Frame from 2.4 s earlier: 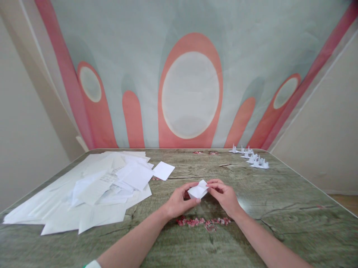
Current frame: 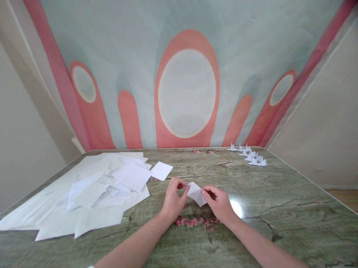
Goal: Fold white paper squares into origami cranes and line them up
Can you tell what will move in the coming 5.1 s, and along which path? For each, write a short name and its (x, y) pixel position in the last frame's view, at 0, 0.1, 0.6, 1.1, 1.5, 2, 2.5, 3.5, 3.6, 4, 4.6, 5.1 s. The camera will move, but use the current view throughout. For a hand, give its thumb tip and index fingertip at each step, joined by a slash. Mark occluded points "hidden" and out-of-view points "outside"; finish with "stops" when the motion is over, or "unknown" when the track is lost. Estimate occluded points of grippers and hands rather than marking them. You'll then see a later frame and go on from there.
left hand: (188, 189)/(188, 187) (187, 188)/(190, 189) (194, 195)/(195, 195) (194, 195)/(196, 197) (194, 195)/(195, 196) (194, 195)/(194, 196) (194, 192)/(196, 193) (193, 195)/(196, 183) (194, 195)/(198, 184) (196, 197)/(199, 183) (191, 191)/(191, 189) (194, 194)/(194, 190)

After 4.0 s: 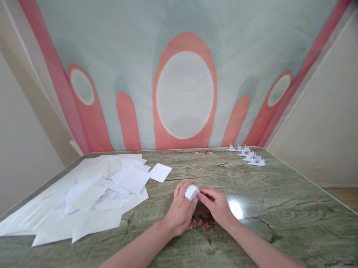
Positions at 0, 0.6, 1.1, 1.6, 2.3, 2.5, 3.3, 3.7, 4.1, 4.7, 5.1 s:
small folded white origami paper: (192, 192) (195, 189) (194, 188) (195, 191) (197, 202) (199, 203) (200, 206) (200, 204) (199, 204) (197, 204) (197, 207)
left hand: (195, 199)/(197, 185) (190, 192)/(189, 191) (193, 195)/(193, 192) (194, 195)/(193, 195) (195, 198)/(196, 198) (197, 199)/(197, 201) (197, 201)/(195, 198) (198, 202)/(198, 207) (198, 199)/(198, 206) (194, 196)/(194, 207) (194, 198)/(193, 207)
right hand: (199, 194)/(194, 193) (204, 190)/(200, 190) (203, 195)/(197, 191) (202, 198)/(195, 193) (200, 198)/(197, 199) (200, 197)/(197, 199) (199, 197)/(197, 202) (200, 194)/(198, 199) (199, 195)/(198, 200) (200, 196)/(202, 205) (200, 198)/(203, 206)

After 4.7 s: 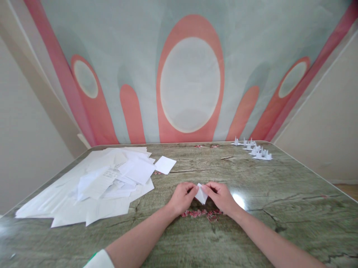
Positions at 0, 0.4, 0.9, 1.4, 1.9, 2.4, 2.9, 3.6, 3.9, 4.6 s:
left hand: (199, 187)/(198, 197) (198, 189)/(197, 198) (198, 195)/(203, 193) (198, 200)/(204, 193) (197, 196)/(204, 194) (196, 197)/(202, 192) (195, 198)/(202, 192) (193, 196)/(201, 192) (195, 197)/(201, 192) (197, 196)/(200, 191)
right hand: (204, 188)/(206, 196) (204, 189)/(207, 197) (204, 189)/(206, 192) (205, 190)/(205, 190) (205, 195)/(199, 196) (206, 197)/(200, 198) (213, 206)/(199, 202) (223, 203)/(204, 193) (218, 202)/(203, 195) (208, 196)/(200, 194)

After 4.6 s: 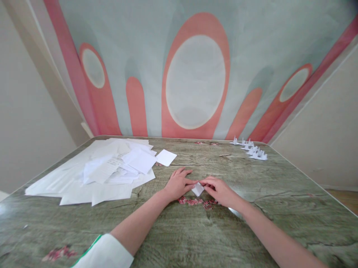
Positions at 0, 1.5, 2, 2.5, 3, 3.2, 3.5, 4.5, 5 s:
small folded white origami paper: (198, 189) (197, 188) (195, 186) (197, 187) (201, 186) (201, 186) (201, 184) (198, 182) (198, 181)
left hand: (195, 186)/(198, 182) (193, 185)/(196, 183) (197, 188)/(191, 182) (199, 193)/(193, 186) (196, 188)/(198, 183) (196, 186)/(202, 183) (195, 183)/(202, 181) (196, 180)/(200, 178) (192, 182)/(199, 179)

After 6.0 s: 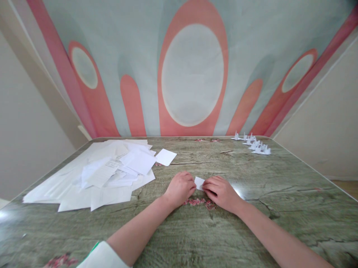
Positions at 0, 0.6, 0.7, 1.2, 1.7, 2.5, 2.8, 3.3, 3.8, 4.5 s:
left hand: (197, 188)/(196, 190) (194, 195)/(199, 189) (194, 196)/(200, 189) (198, 202)/(201, 188) (198, 202)/(200, 187) (200, 201)/(200, 186) stops
right hand: (206, 190)/(203, 191) (206, 186)/(204, 188) (206, 185)/(205, 188) (204, 183)/(205, 187) (205, 183)/(205, 187) (205, 184)/(204, 186) (204, 184)/(205, 187) (205, 184)/(205, 187) (204, 184)/(204, 186) (214, 191)/(201, 185)

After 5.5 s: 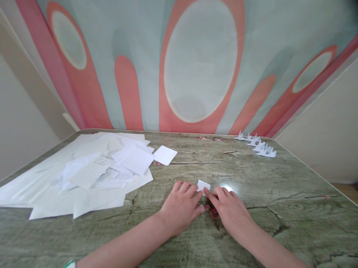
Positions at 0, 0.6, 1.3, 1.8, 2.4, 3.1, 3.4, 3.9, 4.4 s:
small folded white origami paper: (204, 187) (203, 188) (203, 187) (200, 188) (201, 190) (201, 193) (201, 193) (201, 198) (202, 199)
left hand: (206, 210)/(205, 194) (205, 209)/(199, 194) (203, 208)/(201, 196) (190, 190)/(200, 183) (194, 194)/(200, 189) (198, 203)/(201, 202) (199, 202)/(204, 200) (198, 194)/(203, 190) (199, 195)/(204, 186)
right hand: (218, 201)/(205, 190) (219, 202)/(208, 190) (215, 203)/(205, 192) (207, 205)/(200, 195) (209, 202)/(201, 194) (209, 205)/(200, 195) (209, 206)/(199, 197) (213, 207)/(202, 194) (215, 206)/(204, 196)

